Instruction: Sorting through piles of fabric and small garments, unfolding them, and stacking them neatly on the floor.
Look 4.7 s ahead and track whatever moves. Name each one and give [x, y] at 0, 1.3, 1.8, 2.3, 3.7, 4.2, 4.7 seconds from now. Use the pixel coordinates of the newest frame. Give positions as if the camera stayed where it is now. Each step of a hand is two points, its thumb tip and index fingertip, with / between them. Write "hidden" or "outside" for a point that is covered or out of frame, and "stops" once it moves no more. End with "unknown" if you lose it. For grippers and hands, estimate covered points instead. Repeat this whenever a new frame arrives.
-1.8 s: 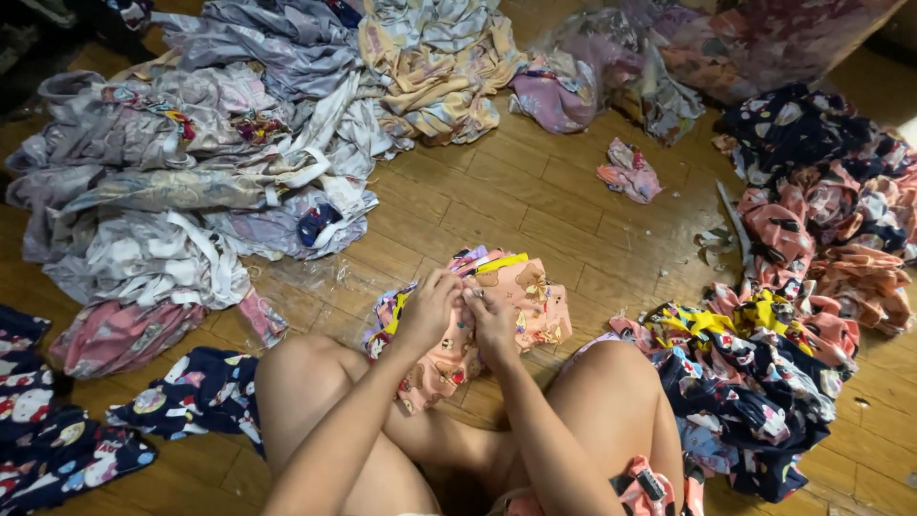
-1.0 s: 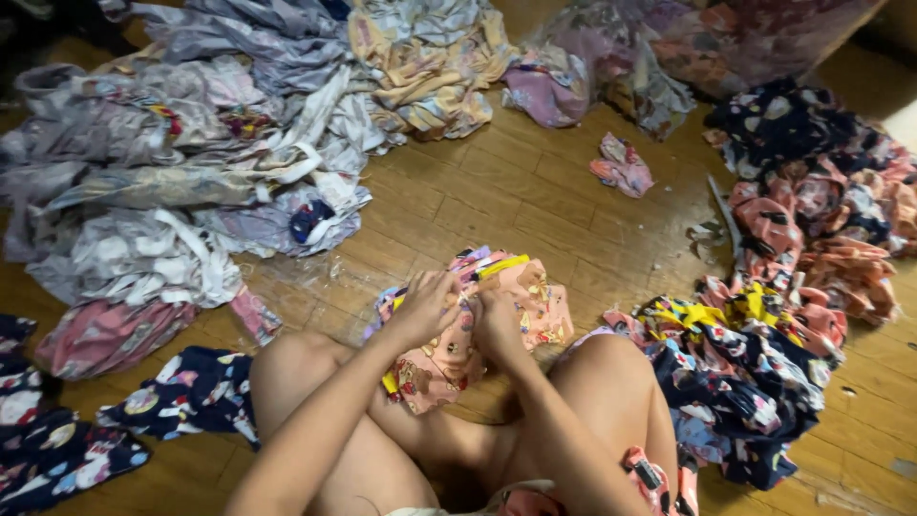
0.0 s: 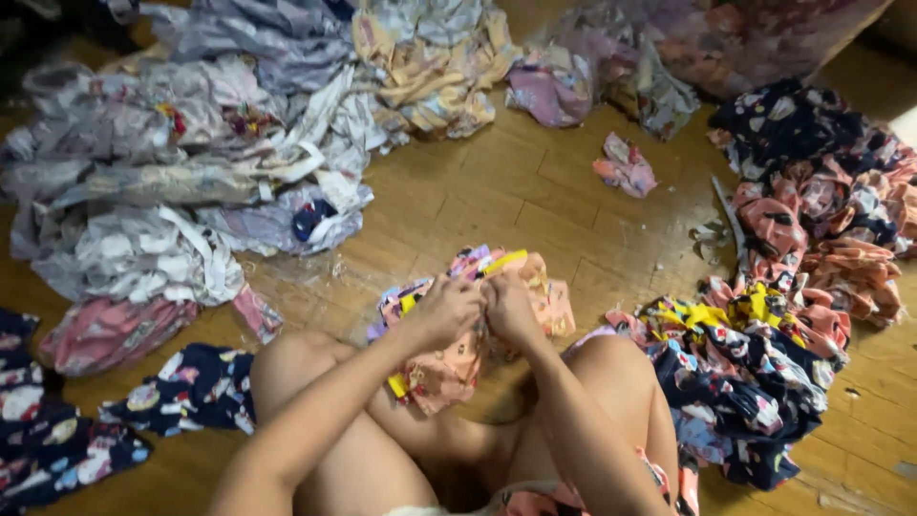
left hand: [477, 316]/[470, 315] [482, 292]/[476, 287] [464, 300]/[471, 294] [463, 288]/[468, 285] [468, 305]/[468, 294] [471, 304]/[475, 300] [468, 307]/[470, 304]
right hand: [483, 285]/[485, 291] [469, 302]/[476, 298] [466, 299]/[474, 288] [464, 300]/[470, 287] [478, 293]/[475, 295] [472, 300]/[472, 306] [468, 280]/[477, 284]

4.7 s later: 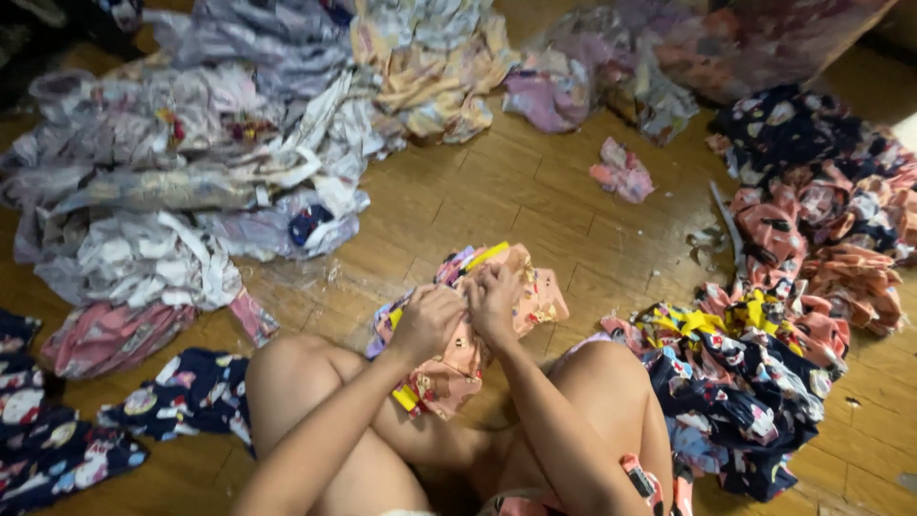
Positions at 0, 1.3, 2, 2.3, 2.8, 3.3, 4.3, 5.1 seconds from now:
tied bundle of multicolored fabric pieces: [464, 322] [455, 278] [450, 277] stops
left hand: [464, 312]/[466, 310] [435, 308]/[444, 248] [431, 314]/[438, 249] [430, 316]/[438, 250] [425, 309]/[433, 247] [425, 309]/[432, 247] [429, 312]/[435, 248] [430, 316]/[436, 252]
right hand: [465, 285]/[475, 290] [625, 288]/[635, 288] [558, 277]/[560, 273] [473, 277]/[482, 267] [666, 291]/[652, 295] [639, 294]/[646, 281] [546, 260]/[541, 267] [533, 236]/[534, 237]

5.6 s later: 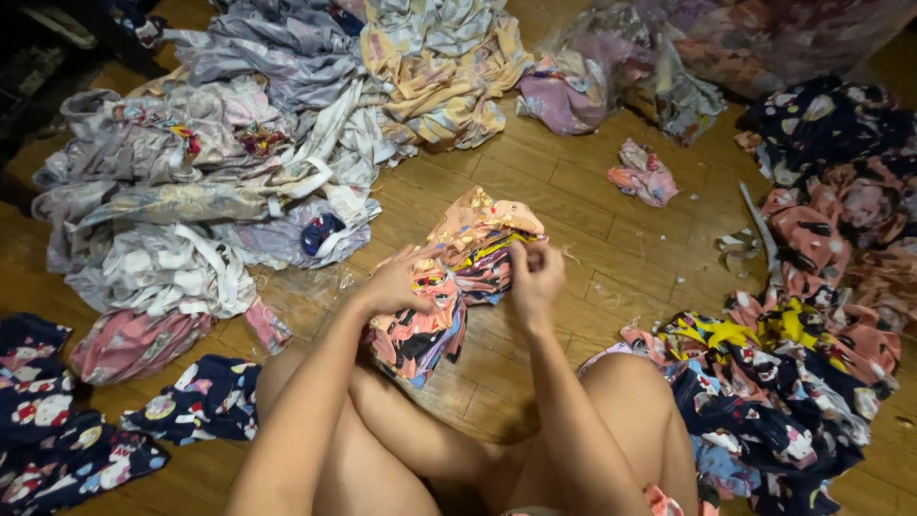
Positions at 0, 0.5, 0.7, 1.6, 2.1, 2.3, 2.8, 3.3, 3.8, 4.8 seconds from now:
tied bundle of multicolored fabric pieces: [453, 278] [461, 284] [460, 282] [447, 273] [434, 256] [427, 246] [418, 250] [418, 255] [417, 254] [423, 258]
left hand: [436, 318]/[441, 253] [435, 270]/[444, 262] [435, 266]/[441, 256] [399, 242]/[400, 247] [382, 239]/[382, 250] [378, 241]/[382, 255] [375, 266]/[366, 267] [397, 328]/[376, 281] [387, 325]/[379, 280] [408, 321]/[392, 287]
right hand: [518, 246]/[526, 250] [512, 297]/[514, 296] [493, 349]/[497, 352] [506, 291]/[502, 291] [487, 317]/[485, 308] [448, 344]/[454, 329] [545, 318]/[535, 325] [517, 347]/[513, 339] [445, 371]/[449, 372] [485, 326]/[502, 312]

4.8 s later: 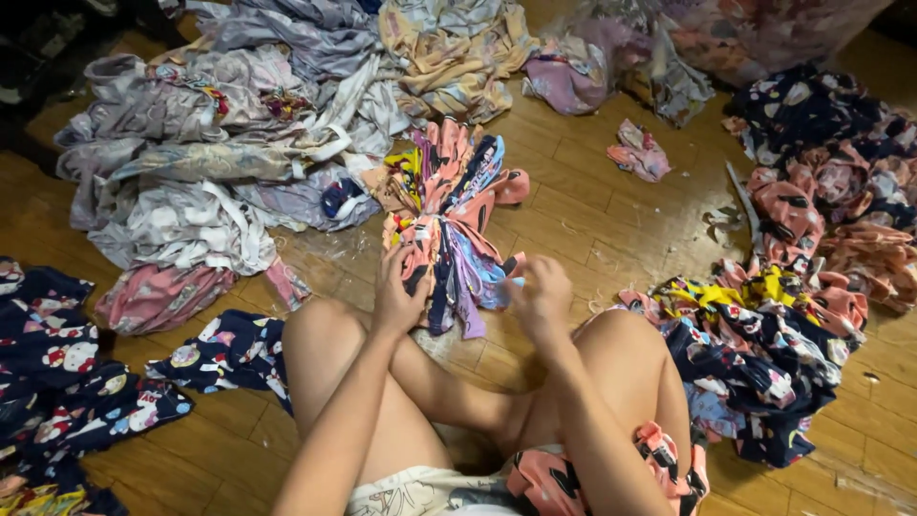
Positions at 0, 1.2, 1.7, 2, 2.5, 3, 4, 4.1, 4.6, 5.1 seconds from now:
tied bundle of multicolored fabric pieces: [444, 222] [423, 240] hidden hidden hidden hidden hidden hidden hidden hidden
yellow cartoon-print fabric piece: [698, 294] [698, 294] [698, 294] [698, 294] [698, 294] [728, 284] [698, 376] [687, 394] [709, 350] [709, 350]
yellow cartoon-print fabric piece: [771, 285] [771, 285] [771, 285] [771, 285] [771, 285] [771, 285] [771, 285] [771, 285] [762, 261] [710, 352]
bunch of navy and pink printed fabric: hidden hidden hidden hidden [804, 328] [804, 328] [804, 328] [804, 328] [804, 328] [850, 306]
left hand: [428, 281]/[414, 248] [425, 243]/[350, 215] unknown
right hand: [502, 285]/[518, 271] [568, 266]/[565, 278] [568, 271]/[565, 282] [573, 274]/[570, 285] [609, 289]/[600, 297] [703, 296]/[701, 301] outside outside [812, 255]/[796, 254] unknown

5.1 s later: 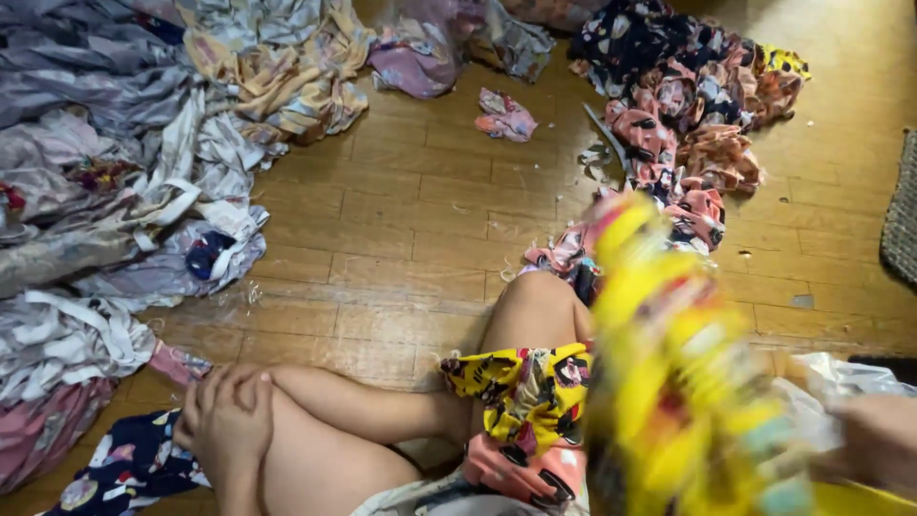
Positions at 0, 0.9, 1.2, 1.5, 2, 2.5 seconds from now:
yellow cartoon-print fabric piece: [595, 321] [576, 423] stops
bunch of navy and pink printed fabric: [684, 243] [760, 169] [699, 234] [675, 233] stops

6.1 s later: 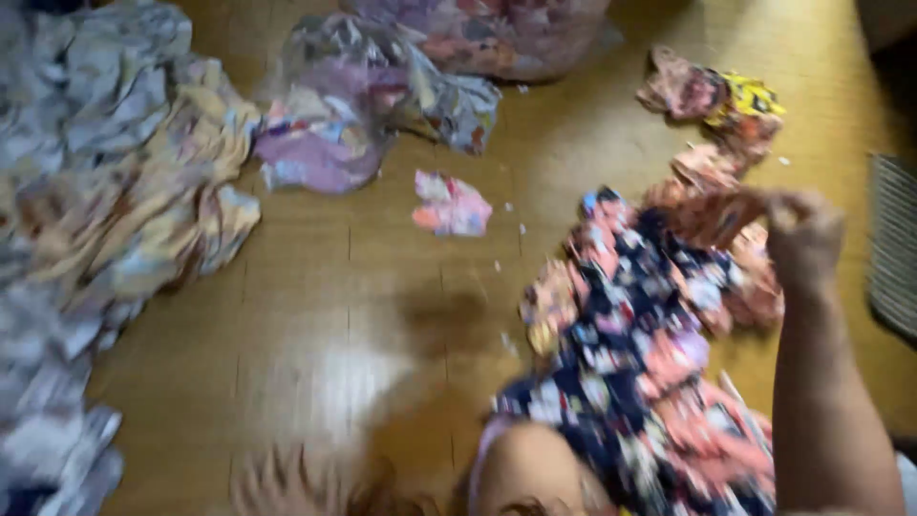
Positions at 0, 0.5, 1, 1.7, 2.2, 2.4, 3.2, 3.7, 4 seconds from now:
peach printed fabric piece: [716, 215] [657, 303] [608, 376] [612, 372] stops

